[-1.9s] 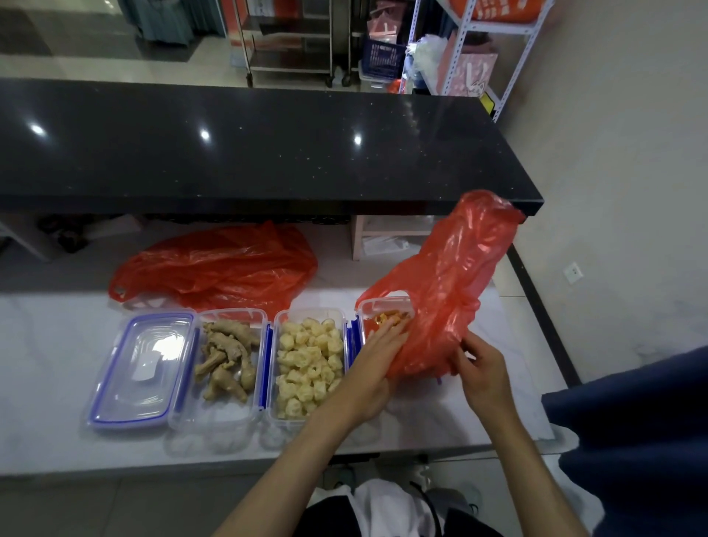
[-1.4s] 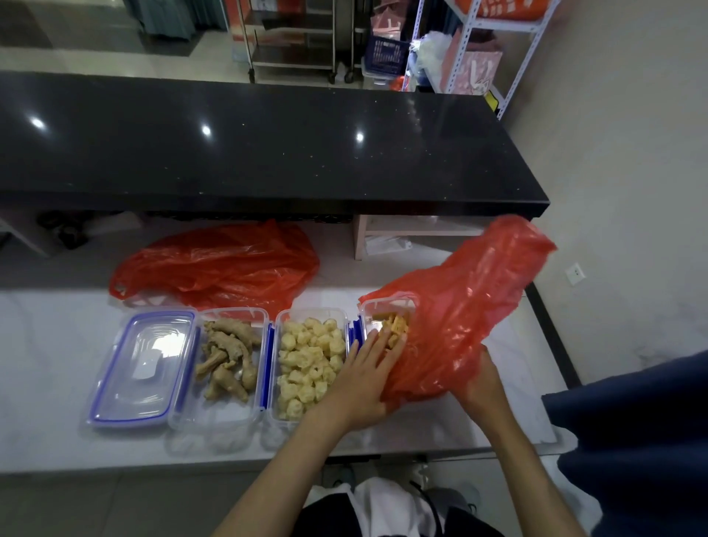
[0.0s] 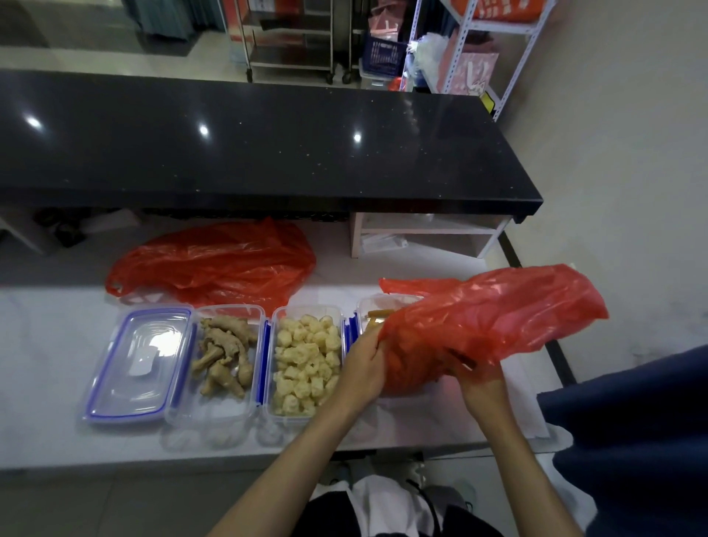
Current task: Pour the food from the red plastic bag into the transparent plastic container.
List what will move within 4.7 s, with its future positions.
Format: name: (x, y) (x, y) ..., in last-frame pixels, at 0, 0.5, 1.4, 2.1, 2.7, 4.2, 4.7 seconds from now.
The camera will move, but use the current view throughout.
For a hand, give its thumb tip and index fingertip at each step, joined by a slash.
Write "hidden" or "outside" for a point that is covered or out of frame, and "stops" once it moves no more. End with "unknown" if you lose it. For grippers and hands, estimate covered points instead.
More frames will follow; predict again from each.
red plastic bag: (481, 319) (448, 280) (454, 280) (449, 267) (449, 267) (481, 293) (483, 272)
left hand: (393, 322)/(407, 323) (404, 324)/(396, 314) (384, 313)/(390, 317) (387, 304)/(375, 315) (379, 336)/(376, 317) (380, 363)/(382, 328) (375, 350)/(367, 316)
right hand: (440, 355)/(450, 344) (443, 318)/(441, 316) (452, 317)/(453, 310) (472, 286)/(471, 281) (469, 277)/(473, 272) (496, 321)/(498, 314) (492, 311)/(496, 303)

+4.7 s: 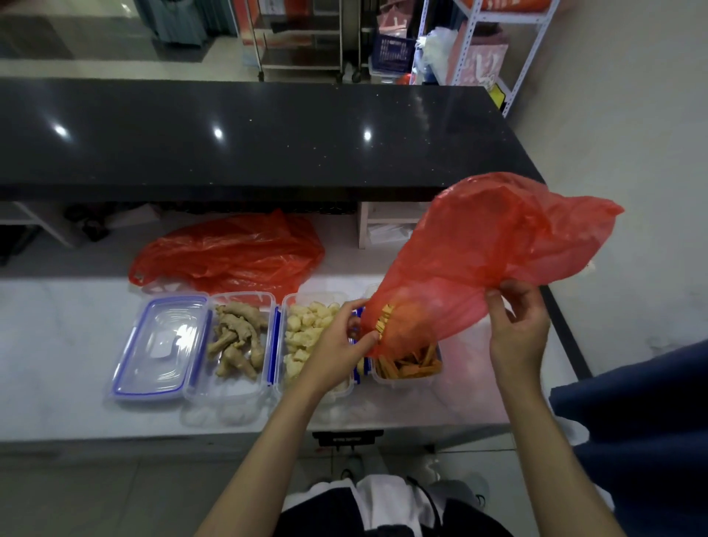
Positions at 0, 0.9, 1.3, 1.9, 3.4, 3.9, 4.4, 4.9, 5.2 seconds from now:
red plastic bag: (481, 252) (387, 228) (385, 251) (378, 240) (270, 238) (285, 263) (221, 260) (212, 263) (208, 261)
left hand: (378, 331)/(371, 299) (347, 264)/(340, 241) (354, 274)/(315, 233) (377, 253)/(351, 246) (236, 257)/(250, 214) (211, 288)/(239, 249) (137, 269)/(162, 244) (168, 277)/(176, 255) (166, 269)/(176, 250)
right hand: (491, 290)/(495, 282) (449, 263)/(483, 236) (451, 252)/(447, 240) (372, 279)/(361, 262) (307, 246)/(311, 234) (352, 247)/(359, 256) (311, 264)/(296, 256) (267, 272)/(285, 263) (264, 271)/(283, 261)

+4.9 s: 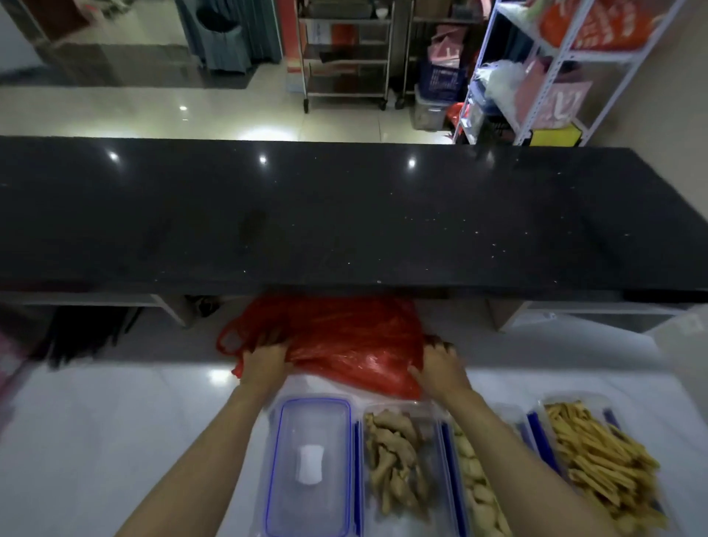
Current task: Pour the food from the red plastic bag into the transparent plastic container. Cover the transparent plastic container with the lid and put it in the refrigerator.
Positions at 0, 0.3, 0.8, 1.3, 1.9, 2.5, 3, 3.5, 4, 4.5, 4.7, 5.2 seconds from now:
clear lid with blue rim: (310, 465) (310, 465) (310, 465) (269, 494) (396, 463) (402, 481) (375, 486) (375, 486) (356, 491) stops
clear container of ginger: (404, 471) (404, 471) (404, 471) (404, 471) (404, 471) (404, 471) (377, 489) (377, 490) (357, 495) stops
left hand: (295, 365)/(298, 337) (305, 366)/(301, 333) (280, 460)/(268, 448) (255, 480)/(243, 478) (350, 468)/(345, 427) (369, 476)/(356, 441) (347, 488)/(328, 419) (346, 496)/(330, 425) (323, 487)/(311, 462) (292, 464)/(293, 456) (232, 476)/(221, 457) (213, 472)/(213, 478)
right hand: (409, 366)/(422, 352) (407, 366)/(416, 347) (391, 459)/(380, 449) (301, 501)/(302, 465) (425, 468)/(436, 433) (445, 482)/(438, 451) (408, 483)/(411, 443) (406, 478)/(427, 441) (389, 485)/(395, 491) (386, 484)/(395, 456) (386, 484)/(400, 449) (387, 481)/(407, 437)

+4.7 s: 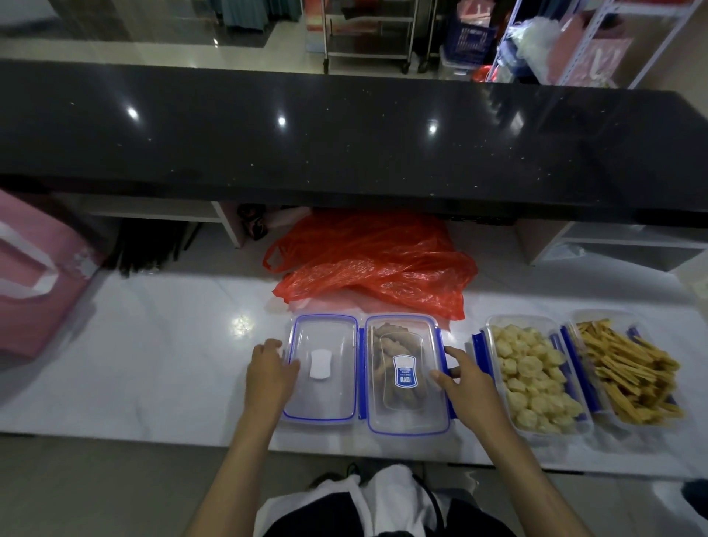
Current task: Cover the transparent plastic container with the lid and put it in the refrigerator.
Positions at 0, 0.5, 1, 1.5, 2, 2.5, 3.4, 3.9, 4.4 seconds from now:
clear lid with blue rim: (322, 367) (314, 367) (336, 330) (483, 322) (547, 370) (531, 376) (521, 378) (506, 378) (498, 380)
clear container of pale food chunks: (535, 376) (535, 376) (535, 376) (535, 376) (546, 377) (529, 382) (519, 385) (504, 385) (497, 388)
left hand: (293, 363)/(281, 350) (279, 355)/(278, 361) (331, 320)/(325, 316) (487, 343)/(492, 329) (507, 360)/(492, 336) (491, 364)/(484, 355) (488, 372)/(479, 359) (465, 378)/(467, 358) (344, 360)/(343, 341)
right hand: (433, 368)/(443, 345) (432, 369)/(449, 337) (427, 340)/(416, 333) (510, 317)/(508, 302) (571, 366)/(570, 332) (565, 382)/(550, 346) (556, 389)/(552, 359) (569, 377)/(551, 360) (525, 363)/(518, 342)

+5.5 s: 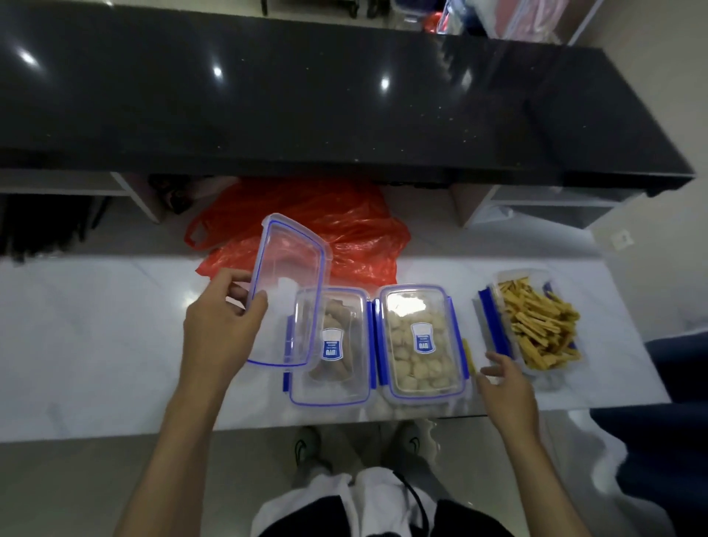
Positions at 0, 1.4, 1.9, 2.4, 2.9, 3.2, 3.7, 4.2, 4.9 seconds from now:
clear lid with blue rim: (288, 293) (422, 308) (428, 287) (433, 277) (429, 281) (433, 282) (442, 295) (441, 308) (449, 298)
left hand: (264, 290)/(258, 282) (422, 307)/(419, 300) (429, 283)/(425, 277) (434, 267)/(432, 263) (429, 272)/(428, 267) (434, 273)/(429, 269) (444, 286)/(441, 282) (445, 299)/(442, 295) (452, 289)/(445, 285)
right hand: (478, 373)/(487, 354) (549, 302)/(551, 300) (529, 320)/(525, 309) (537, 313)/(534, 297) (534, 300)/(534, 294) (562, 315)/(568, 287) (564, 342)/(575, 302) (554, 344)/(546, 313) (539, 348)/(538, 310)

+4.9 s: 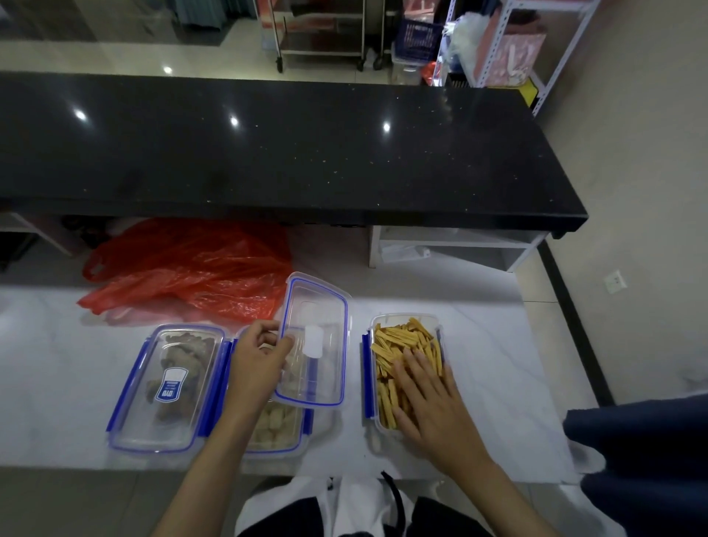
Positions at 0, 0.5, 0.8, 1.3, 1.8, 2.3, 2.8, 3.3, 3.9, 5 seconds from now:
clear lid with blue rim: (313, 341) (314, 335) (313, 337) (309, 335) (300, 352) (377, 358) (422, 317) (411, 366) stops
left hand: (290, 332)/(285, 328) (290, 329)/(285, 322) (291, 330)/(285, 324) (289, 324)/(283, 320) (273, 346)/(272, 341) (346, 349)/(349, 342) (362, 331)/(393, 308) (388, 364)/(375, 333) (390, 369)/(373, 368) (380, 358)/(375, 350)
right hand: (398, 404)/(403, 359) (380, 392)/(385, 349) (381, 386)/(388, 344) (380, 390)/(397, 349) (380, 395)/(399, 354) (417, 358)/(408, 350) (477, 319)/(463, 310) (439, 372)/(443, 348) (443, 373)/(459, 379) (438, 371)/(442, 366)

